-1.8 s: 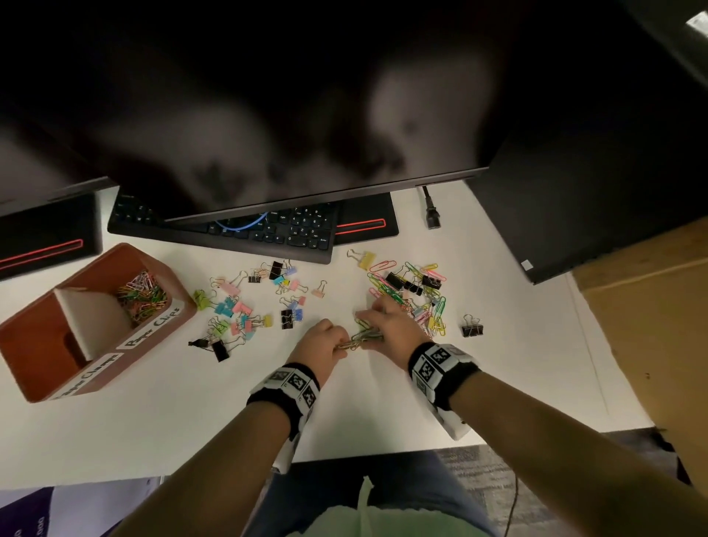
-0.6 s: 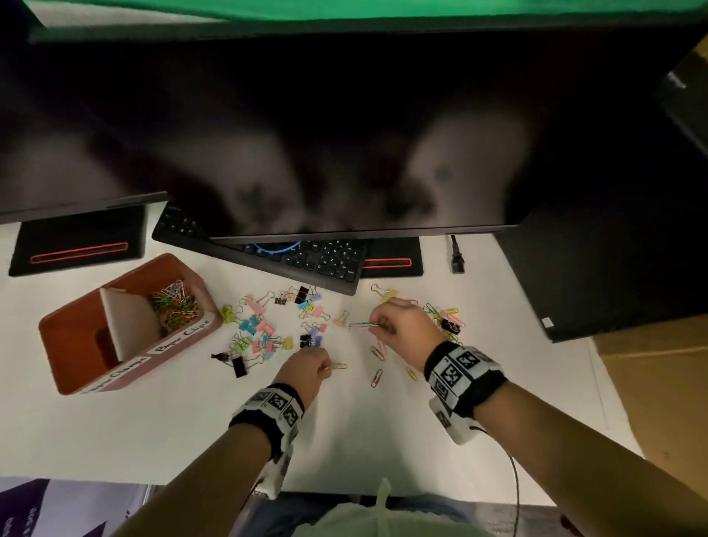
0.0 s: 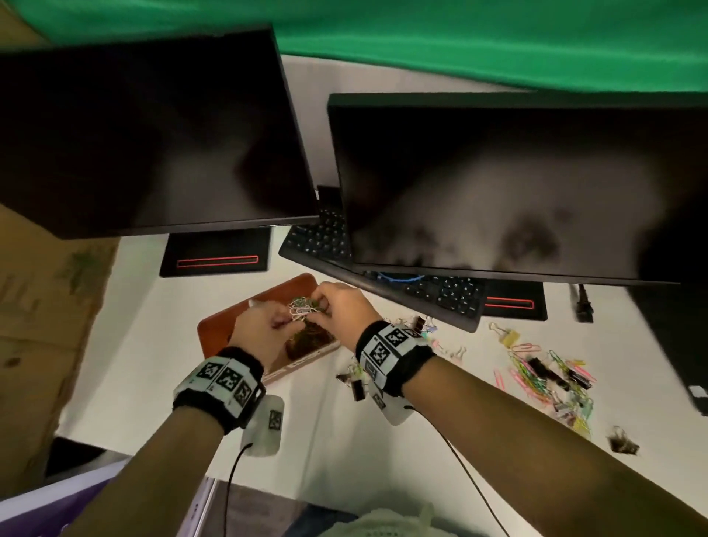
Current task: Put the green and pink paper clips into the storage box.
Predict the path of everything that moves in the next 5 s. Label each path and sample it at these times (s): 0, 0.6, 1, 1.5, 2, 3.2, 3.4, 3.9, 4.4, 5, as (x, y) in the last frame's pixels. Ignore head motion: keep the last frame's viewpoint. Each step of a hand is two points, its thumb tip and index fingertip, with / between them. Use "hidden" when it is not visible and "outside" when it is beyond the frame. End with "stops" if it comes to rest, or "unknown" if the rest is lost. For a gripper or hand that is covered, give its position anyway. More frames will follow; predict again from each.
bunch of green paper clips: hidden hidden (534, 378) (536, 384) (536, 387) (541, 388) (547, 384) (493, 356) (304, 307) hidden
bunch of pink paper clips: hidden (497, 393) (497, 393) (497, 395) (498, 397) (512, 385) (504, 384) (443, 349) (290, 314) hidden
black binder clip: (579, 379) (579, 379) (579, 379) (579, 379) (579, 379) (579, 379) (579, 379) (579, 379) (579, 379) (599, 375)
left hand: (300, 325)/(292, 317) (448, 373)/(452, 347) (517, 424)/(516, 370) (506, 404)/(507, 380) (497, 403)/(510, 388) (515, 380)/(506, 372) (507, 379)/(497, 369) (444, 350)/(440, 344) (292, 312)/(293, 300) (472, 358)/(477, 342)
right hand: (310, 316)/(313, 300) (510, 409)/(511, 387) (537, 406)/(538, 368) (534, 405)/(532, 372) (544, 393)/(538, 380) (544, 391)/(538, 382) (553, 387)/(545, 378) (495, 362)/(491, 354) (300, 321)/(304, 300) (551, 359)/(549, 347)

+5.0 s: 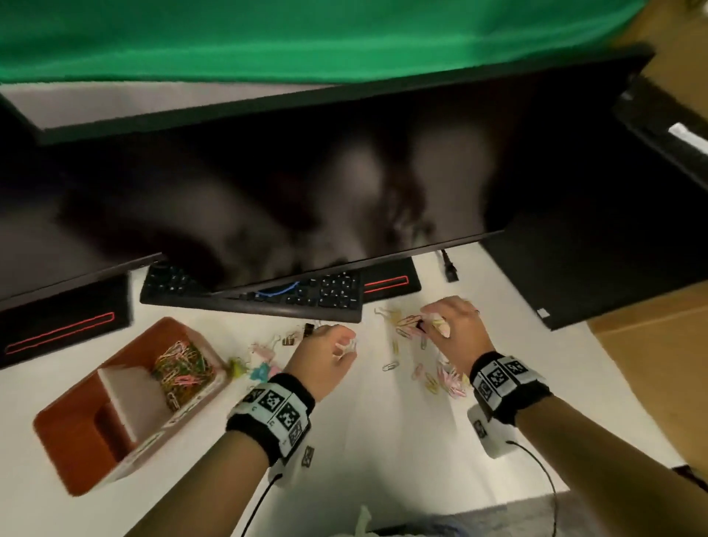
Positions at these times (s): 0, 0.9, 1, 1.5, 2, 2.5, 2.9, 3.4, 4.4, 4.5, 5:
bunch of yellow paper clips: hidden hidden hidden hidden hidden hidden (450, 328) (454, 330) (442, 333) (443, 332) (434, 311)
bunch of pink and green paper clips: hidden hidden hidden hidden hidden hidden hidden (402, 361) (405, 353) (404, 349) (411, 334)
black binder clip: (420, 326) (411, 324) (394, 328) (379, 330) (364, 333) stops
black binder clip: (471, 320) (472, 321) (487, 315) (507, 311) stops
black binder clip: (453, 320) (453, 320) (453, 320) (440, 334) (437, 338) hidden hidden hidden (488, 313) stops
left hand: (352, 351)/(355, 334) (421, 326)/(421, 311) (405, 328)/(407, 315) (412, 365)/(410, 337) (393, 363)/(397, 354) (423, 366)/(412, 367) (412, 360)/(405, 362) (406, 367)/(394, 349) (399, 355)/(401, 354) (399, 350)/(402, 348) (408, 336)/(411, 324)
right hand: (424, 327)/(422, 316) (480, 316)/(470, 313) (496, 308)/(485, 308) (440, 348)/(424, 323) (437, 337)/(432, 330) (472, 319)/(468, 301) (452, 329)/(446, 305) (456, 337)/(450, 314) (450, 330)/(444, 328) (450, 330)/(445, 328) (436, 314)/(433, 301)

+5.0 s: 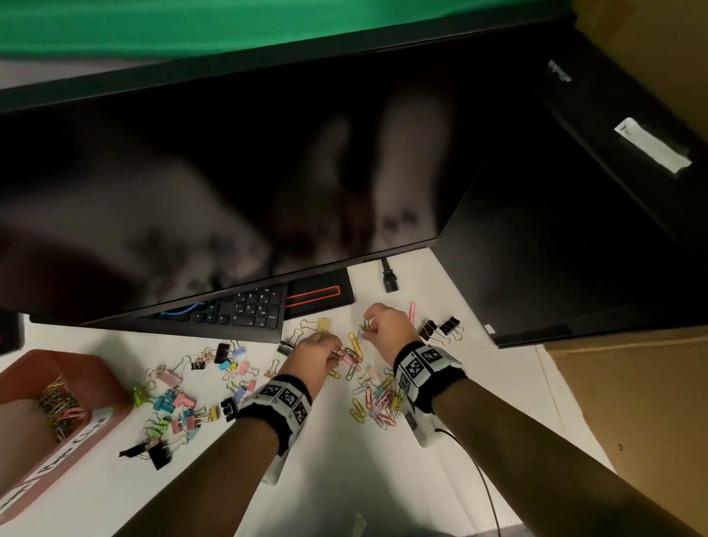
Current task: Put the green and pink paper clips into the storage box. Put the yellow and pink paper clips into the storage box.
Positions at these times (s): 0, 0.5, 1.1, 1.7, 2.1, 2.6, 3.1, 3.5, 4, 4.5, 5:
bunch of yellow paper clips: (366, 327) (366, 335) (369, 345) (56, 398) (28, 408) hidden hidden hidden hidden hidden hidden
bunch of pink and green paper clips: (338, 353) (330, 356) (315, 366) outside (8, 416) hidden hidden hidden hidden hidden hidden
bunch of yellow and orange paper clips: hidden hidden hidden hidden hidden (353, 347) (353, 347) (354, 352) (350, 371) (335, 377) (348, 349)
bunch of pink and white paper clips: hidden hidden hidden hidden hidden hidden (405, 323) (398, 352) (387, 385) (382, 378) (389, 374)
left hand: (333, 356)/(340, 341) (322, 355)/(327, 351) (305, 365)/(308, 361) (1, 411)/(2, 412) (2, 420)/(9, 393) (297, 384)/(305, 364) (332, 373)/(333, 370) (347, 370)/(341, 377) (331, 372)/(335, 377) (325, 374)/(329, 376) (342, 348)/(352, 330)
right hand: (366, 330)/(367, 314) (369, 333)/(365, 330) (365, 346)/(360, 342) (46, 408)/(41, 398) (38, 422)/(31, 391) (383, 340)/(388, 314) (406, 320)/(402, 314) (394, 357)/(390, 355) (393, 384)/(382, 378) (388, 379)/(387, 373) (392, 375)/(394, 374)

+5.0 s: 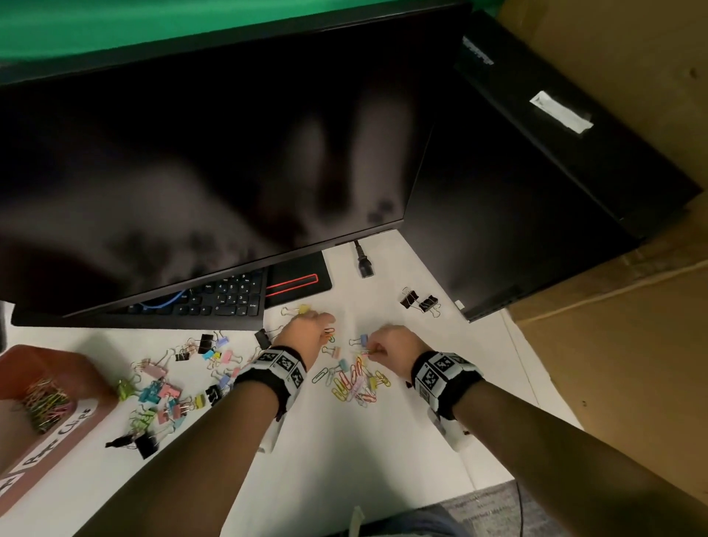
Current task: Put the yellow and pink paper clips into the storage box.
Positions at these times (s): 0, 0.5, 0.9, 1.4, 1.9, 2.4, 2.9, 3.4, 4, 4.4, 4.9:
bunch of yellow and orange paper clips: (329, 333) (326, 336) (283, 345) outside hidden hidden hidden hidden hidden hidden hidden
bunch of pink and white paper clips: (367, 352) (369, 338) (316, 344) outside hidden hidden hidden hidden hidden hidden hidden
bunch of yellow and pink paper clips: hidden hidden hidden hidden hidden hidden hidden (339, 384) (326, 377) (325, 374) (328, 388)
bunch of yellow, pink and white paper clips: hidden hidden hidden hidden hidden hidden hidden (366, 389) (368, 379) (368, 378) (366, 371)
small teal binder clip: hidden hidden hidden hidden hidden (341, 367) (340, 363) (315, 349) stops
small yellow binder clip: hidden hidden hidden hidden (331, 402) (353, 389) (370, 379) (386, 336) stops
left hand: (322, 331)/(331, 315) (321, 333)/(320, 328) (280, 345)/(281, 342) outside (100, 387)/(113, 378) (312, 386)/(311, 367) (344, 368)/(341, 357) (321, 354)/(317, 343) (325, 379)/(324, 371) (319, 374)/(320, 371) (324, 389)/(329, 381)
right hand: (370, 352)/(373, 353) (370, 340)/(372, 336) (320, 344)/(321, 338) outside (182, 396)/(180, 378) (361, 408)/(359, 387) (370, 388)/(371, 376) (382, 359)/(385, 339) (372, 379)/(370, 371) (375, 375)/(373, 372) (375, 368)/(361, 356)

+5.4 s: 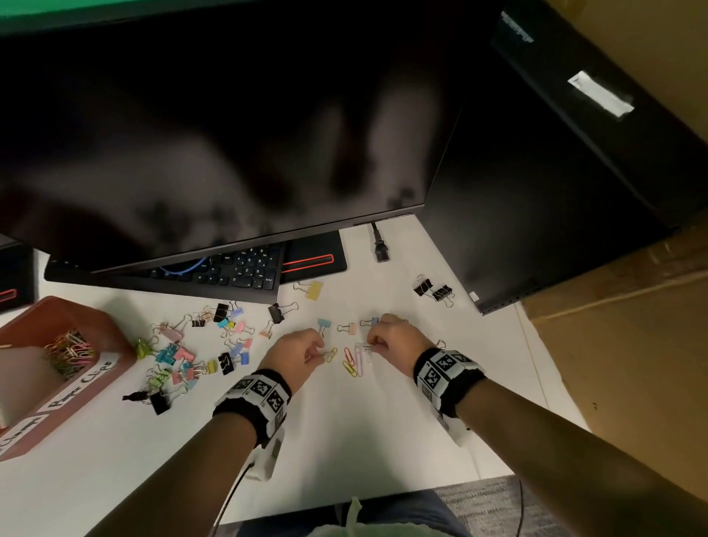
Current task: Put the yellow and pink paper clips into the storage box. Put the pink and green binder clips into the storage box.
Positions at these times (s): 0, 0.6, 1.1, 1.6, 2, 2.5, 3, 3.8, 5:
bunch of yellow and pink paper clips: (327, 354) (339, 355) (350, 356) (340, 357) (337, 344) (335, 352) (354, 360) (332, 364) hidden
bunch of yellow, pink and white paper clips: (368, 348) (390, 358) (389, 357) (367, 348) (371, 348) (379, 349) (380, 347) (377, 351) hidden
left hand: (323, 355)/(322, 345) (331, 350)/(334, 349) (344, 359)/(353, 344) (333, 357)/(334, 354) (338, 345)/(335, 335) (333, 353)/(335, 347) (346, 356)/(349, 349) (332, 364)/(332, 363) (68, 389)/(80, 371)
right hand: (373, 344)/(370, 339) (398, 363)/(391, 358) (394, 354)/(389, 352) (374, 352)/(365, 344) (375, 344)/(371, 341) (381, 347)/(381, 344) (384, 346)/(383, 342) (378, 350)/(378, 347) (129, 354)/(132, 335)

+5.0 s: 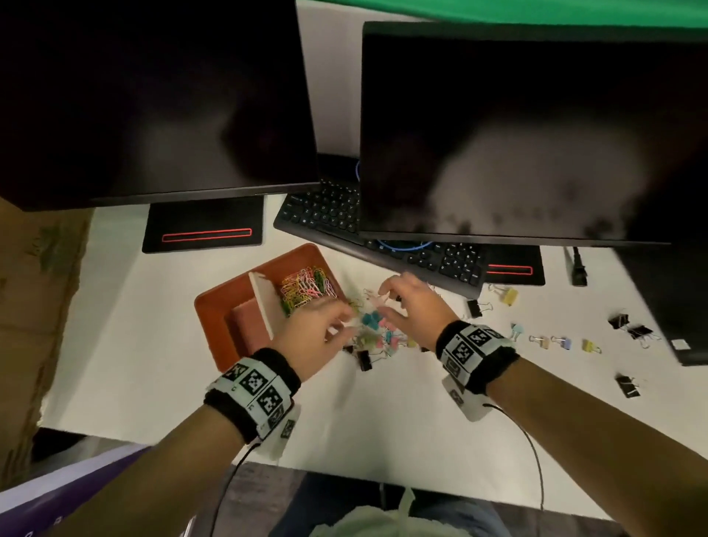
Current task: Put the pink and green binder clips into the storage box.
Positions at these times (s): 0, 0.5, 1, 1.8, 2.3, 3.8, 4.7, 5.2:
bunch of black binder clips: (363, 359) (367, 366) (368, 366) (371, 369) (365, 361) (244, 319) stops
teal and pink binder clips: hidden hidden hidden (414, 346) (418, 338) (256, 348) stops
green binder clips: hidden (368, 335) (368, 335) (368, 335) (368, 335) hidden (372, 337) (357, 318)
pink binder clip: (376, 301) (376, 301) (376, 301) (376, 301) (376, 301) hidden (407, 329) (407, 322)
left hand: (353, 327)/(357, 314) (362, 363)/(362, 352) (364, 363)/(372, 342) (386, 379)/(377, 355) (380, 368)/(374, 348) (380, 337)/(365, 295) (373, 340)/(374, 336) (354, 324)/(353, 323)
right hand: (379, 310)/(380, 295) (407, 361)/(401, 348) (429, 345)/(424, 336) (420, 352)/(415, 347) (419, 346)/(416, 341) (380, 327)/(363, 289) (415, 334)/(407, 327) (406, 327)/(398, 316)

